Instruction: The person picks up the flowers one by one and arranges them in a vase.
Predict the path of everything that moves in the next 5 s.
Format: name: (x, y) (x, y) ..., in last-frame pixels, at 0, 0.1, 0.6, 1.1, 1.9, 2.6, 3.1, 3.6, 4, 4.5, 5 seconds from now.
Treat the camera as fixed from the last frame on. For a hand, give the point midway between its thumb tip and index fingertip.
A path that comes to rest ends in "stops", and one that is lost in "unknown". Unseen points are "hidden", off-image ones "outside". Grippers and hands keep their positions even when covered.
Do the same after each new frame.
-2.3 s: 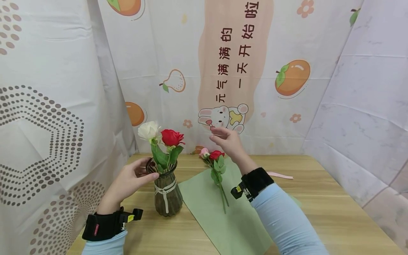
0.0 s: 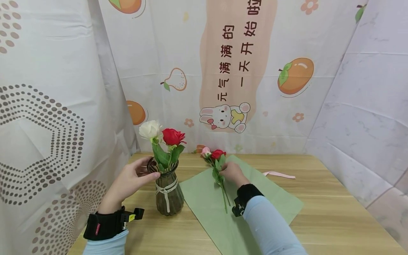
large red rose with leafy stem: (219, 171) (219, 171) (218, 171) (219, 171) (221, 171) (222, 169) (223, 168) (222, 166) (226, 162) (229, 157) (231, 151)
right hand: (225, 173) (224, 173) (224, 176) (226, 179) (227, 177) (230, 174) (232, 171) (230, 169) (231, 165) (234, 159) (235, 153)

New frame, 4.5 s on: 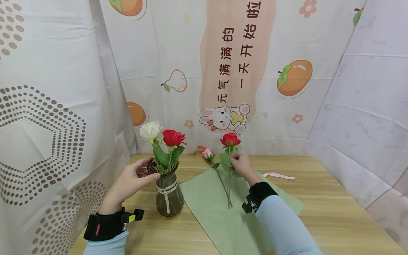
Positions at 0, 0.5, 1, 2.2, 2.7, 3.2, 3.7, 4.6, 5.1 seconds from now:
large red rose with leafy stem: (229, 158) (231, 152) (233, 147) (238, 138) (242, 134) (243, 129) (243, 126) (231, 125) (221, 127)
right hand: (234, 160) (235, 154) (237, 150) (243, 140) (246, 135) (249, 131) (248, 127) (237, 125) (226, 127)

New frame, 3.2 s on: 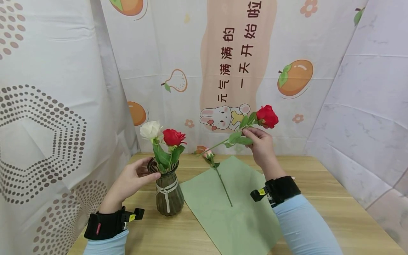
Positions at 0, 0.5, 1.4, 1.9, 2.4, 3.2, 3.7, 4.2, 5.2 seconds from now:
large red rose with leafy stem: (244, 129) (243, 126) (232, 124) (222, 126) (213, 128) (203, 130) (196, 133) (189, 137) (177, 145)
right hand: (249, 131) (248, 127) (237, 124) (227, 127) (217, 130) (206, 133) (200, 136) (192, 140) (180, 149)

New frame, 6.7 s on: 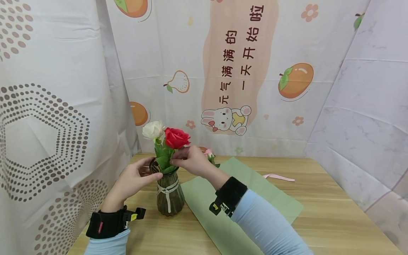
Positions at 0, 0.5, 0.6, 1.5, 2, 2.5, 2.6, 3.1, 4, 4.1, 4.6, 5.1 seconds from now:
pink rose with thin stem: (214, 163) (214, 163) (214, 163) (214, 163) (214, 163) (214, 163) (214, 163) (214, 163) (214, 163) (220, 170) (220, 173) (222, 181)
right hand: (174, 163) (170, 166) (170, 167) (185, 153) (205, 139) (216, 138) (219, 140) (224, 151) (222, 175) (222, 177) (221, 184) (223, 186)

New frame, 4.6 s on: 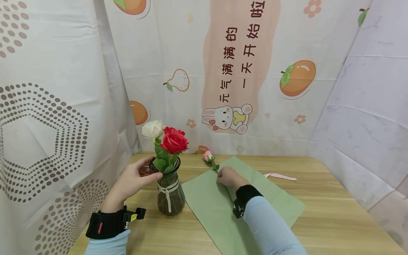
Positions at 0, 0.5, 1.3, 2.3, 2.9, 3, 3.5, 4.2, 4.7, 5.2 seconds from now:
pink rose with thin stem: (219, 176) (220, 184) (221, 185) (224, 174) (236, 163) (238, 161) (246, 149) (250, 132) (246, 123) (239, 123)
right hand: (222, 183) (224, 185) (222, 185) (227, 168) (240, 155) (243, 153) (251, 141) (258, 125) (257, 118) (248, 117)

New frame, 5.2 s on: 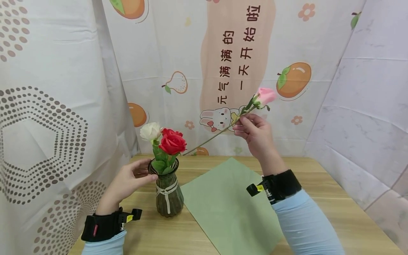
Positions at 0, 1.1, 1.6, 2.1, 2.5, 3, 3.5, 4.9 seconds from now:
pink rose with thin stem: (234, 123) (211, 131) (200, 135) (193, 141) (188, 147) (182, 151) (175, 157) (165, 164)
right hand: (245, 118) (220, 125) (208, 130) (200, 138) (194, 144) (186, 152) (179, 159) (169, 169)

